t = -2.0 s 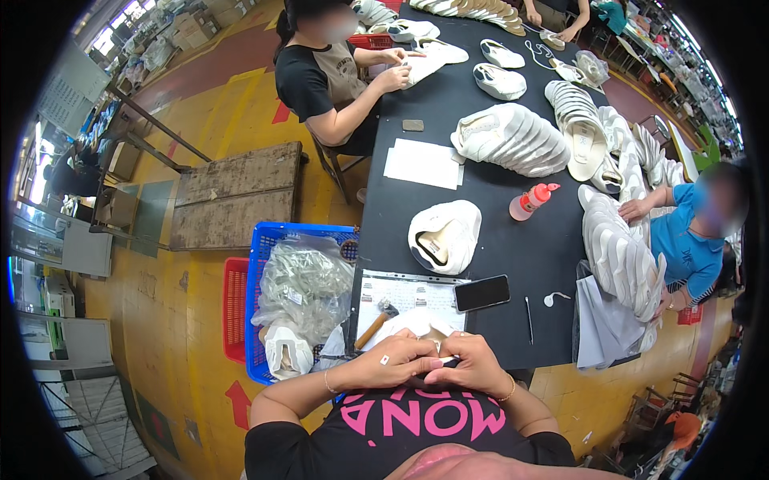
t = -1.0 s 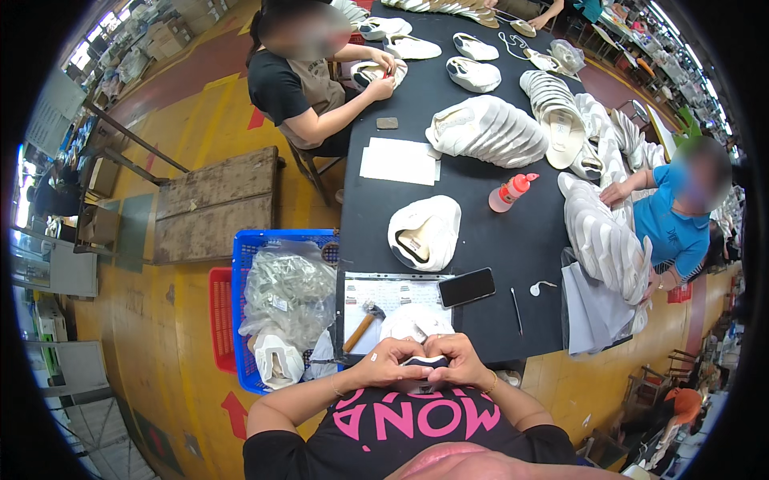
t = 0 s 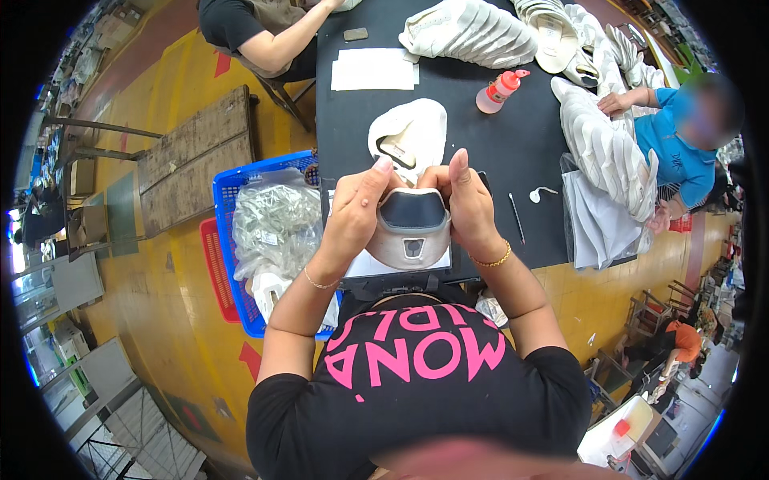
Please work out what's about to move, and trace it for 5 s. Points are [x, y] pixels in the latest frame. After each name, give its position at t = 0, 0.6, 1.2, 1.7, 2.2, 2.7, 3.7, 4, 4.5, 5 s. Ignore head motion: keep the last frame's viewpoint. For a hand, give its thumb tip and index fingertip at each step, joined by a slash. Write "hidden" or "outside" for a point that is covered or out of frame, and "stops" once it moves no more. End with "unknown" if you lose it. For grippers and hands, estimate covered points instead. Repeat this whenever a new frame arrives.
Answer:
white shoe upper with navy heel: [410, 224] [408, 232] [412, 248] [412, 261] [422, 268] [416, 271] [418, 259] [412, 261] [418, 244] [418, 272]
left hand: [379, 158]/[407, 201] [378, 182]/[388, 163] [406, 238]/[387, 245] [400, 247]/[391, 254] [403, 239]/[397, 257] [410, 260]/[403, 256] [409, 245]/[401, 251] [403, 243]/[402, 248] [414, 273]/[406, 238] [418, 301]/[398, 270]
right hand: [469, 148]/[423, 207] [458, 159]/[420, 216] [418, 263]/[424, 243] [411, 269]/[429, 244] [423, 276]/[432, 250] [422, 272]/[440, 250] [429, 261]/[445, 250] [420, 254]/[434, 244] [435, 241]/[431, 220] [428, 278]/[430, 259]

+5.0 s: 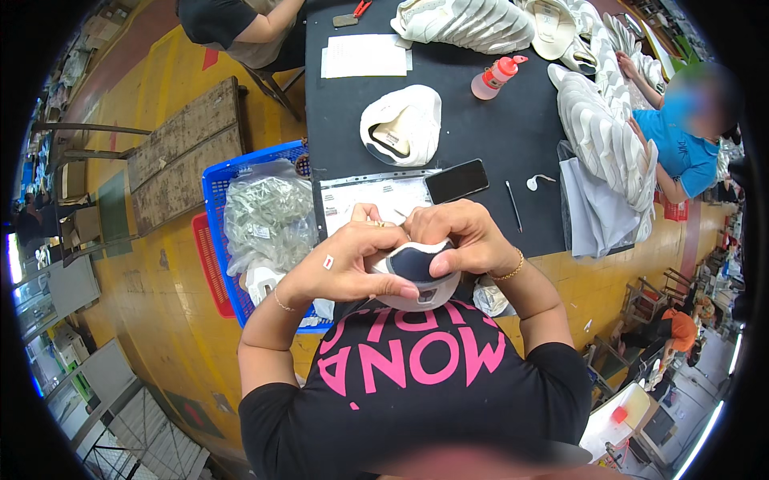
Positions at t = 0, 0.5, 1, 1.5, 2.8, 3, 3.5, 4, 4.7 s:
white shoe upper with navy heel: [416, 269] [420, 272] [422, 270] [422, 264] [424, 270] [421, 258] [416, 234] [415, 242] [416, 257]
left hand: [416, 299]/[395, 266] [415, 299]/[404, 268] [413, 293]/[403, 269] [419, 294]/[398, 270] [418, 283]/[410, 265] [416, 268]/[404, 253] [416, 245]/[415, 222] [416, 266]/[401, 246] [409, 272]/[397, 255]
right hand: [427, 276]/[429, 255] [428, 278]/[437, 256] [435, 297]/[446, 262] [441, 298]/[465, 251] [437, 293]/[448, 257] [434, 274]/[442, 243] [430, 260]/[426, 205] [414, 267]/[434, 224] [422, 250]/[420, 241]

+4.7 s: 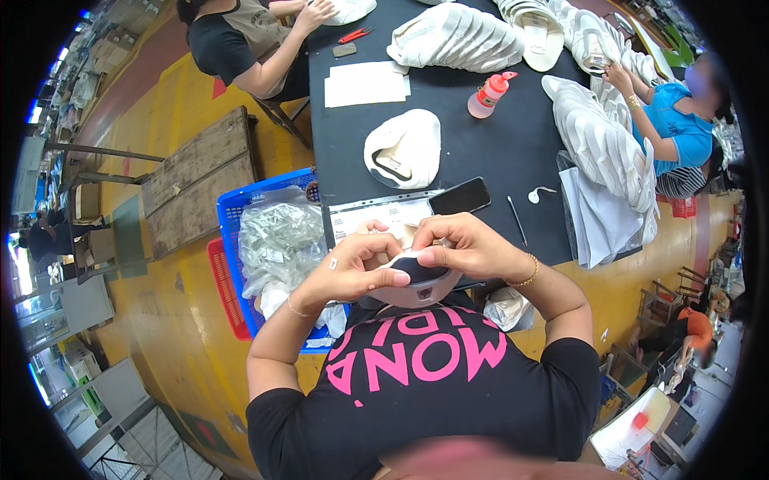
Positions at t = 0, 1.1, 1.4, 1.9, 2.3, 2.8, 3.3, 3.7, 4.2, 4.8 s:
white shoe upper with navy heel: [415, 271] [377, 205] [382, 217] [392, 215] [390, 210] [389, 208] [392, 206] [384, 198] [385, 216] [380, 220]
left hand: [408, 285]/[398, 271] [379, 278]/[390, 251] [379, 227]/[380, 191] [364, 202]/[390, 189] [361, 207]/[385, 188] [353, 216]/[383, 187] [357, 211]/[394, 195] [345, 229]/[333, 189] [381, 224]/[390, 223] [368, 220]/[381, 222]
right hand: [418, 264]/[418, 256] [421, 235]/[424, 214] [438, 190]/[424, 196] [416, 159]/[426, 185] [408, 147]/[412, 178] [410, 223]/[412, 183] [401, 232]/[402, 208] [399, 211]/[406, 191] [397, 217]/[401, 222] [390, 215]/[390, 220]

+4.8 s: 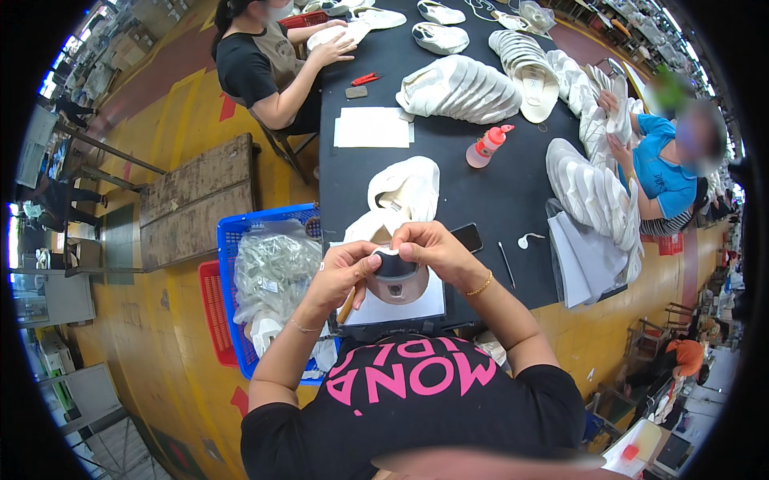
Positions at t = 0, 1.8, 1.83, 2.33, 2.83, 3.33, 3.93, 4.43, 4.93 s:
white shoe upper with navy heel: [387, 254] [383, 272] [386, 271] [387, 280] [398, 287] [405, 290] [403, 296] stops
left hand: [376, 254]/[386, 257] [369, 249]/[372, 258] [369, 248]/[372, 258] [370, 256]/[372, 266] [405, 279]/[402, 281] [404, 277]/[404, 284] [393, 277]/[400, 286] [389, 277]/[395, 288] [388, 284]/[396, 290]
right hand: [398, 250]/[396, 255] [375, 264]/[386, 254] [376, 263]/[386, 254] [386, 258]/[386, 264] [404, 261]/[410, 272] [405, 262]/[406, 273] [398, 278]/[407, 280] [392, 293]/[402, 292] [397, 287]/[407, 288]

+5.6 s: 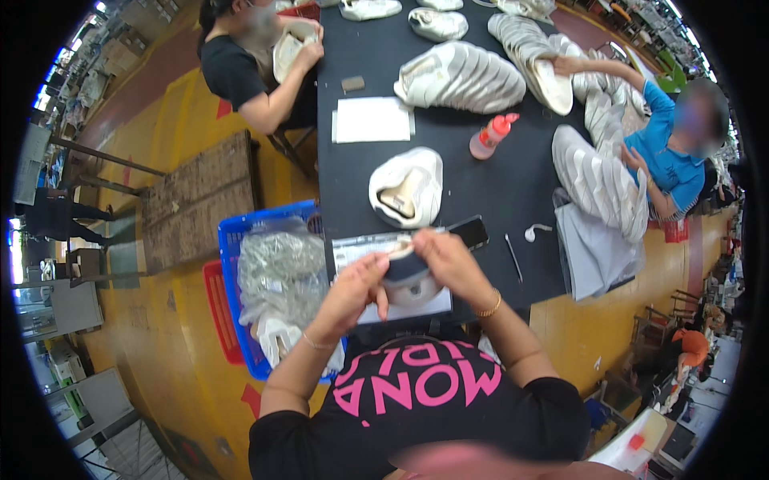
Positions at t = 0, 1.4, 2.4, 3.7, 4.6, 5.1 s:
white shoe upper with navy heel: [406, 271] [412, 259] [413, 323] [288, 344] [321, 265] [317, 252]
hammer with wooden handle: hidden hidden hidden [363, 287] [372, 264] [369, 259]
left hand: [383, 258]/[397, 262] [413, 287]/[400, 266] [411, 324]/[402, 317] [331, 337]/[323, 324] [343, 273]/[343, 263] [352, 282]/[346, 275]
right hand: [414, 242]/[418, 252] [403, 285]/[426, 224] [422, 339]/[424, 309] [357, 298]/[377, 298] [382, 277]/[376, 258] [382, 272]/[375, 254]

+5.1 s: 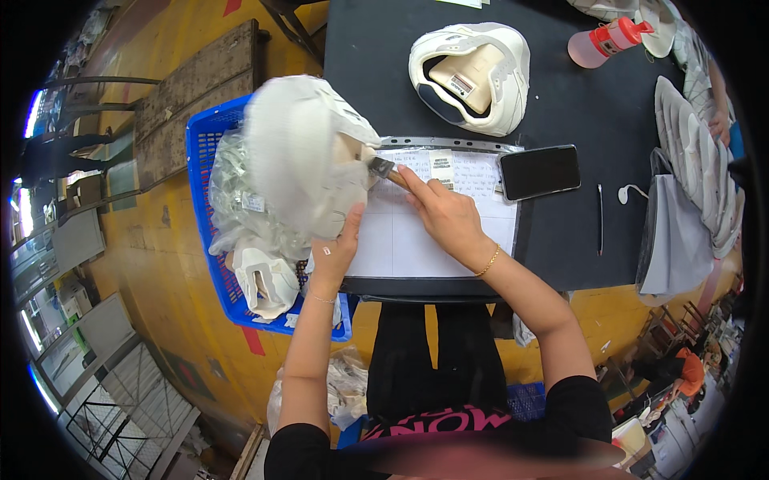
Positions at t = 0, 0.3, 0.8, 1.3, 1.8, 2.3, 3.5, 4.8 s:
white shoe upper with navy heel: [309, 156] [288, 159] [302, 161] [263, 230] [313, 296] [291, 274] [283, 256] [258, 270]
hammer with wooden handle: [395, 176] [439, 198] [394, 183] [440, 203] [386, 284] [387, 304] [380, 288] [390, 285]
left hand: [362, 210]/[354, 198] [348, 202]/[342, 191] [358, 209]/[355, 196] [334, 258]/[330, 235] [355, 312]/[342, 295] [344, 304]/[337, 295] [328, 300]/[319, 287] [307, 303]/[293, 285]
right hand: [414, 199]/[406, 168] [430, 218]/[428, 180] [416, 203]/[403, 170] [432, 228]/[430, 202] [409, 295]/[390, 276] [394, 313]/[376, 302] [376, 301]/[360, 286] [413, 296]/[398, 281]

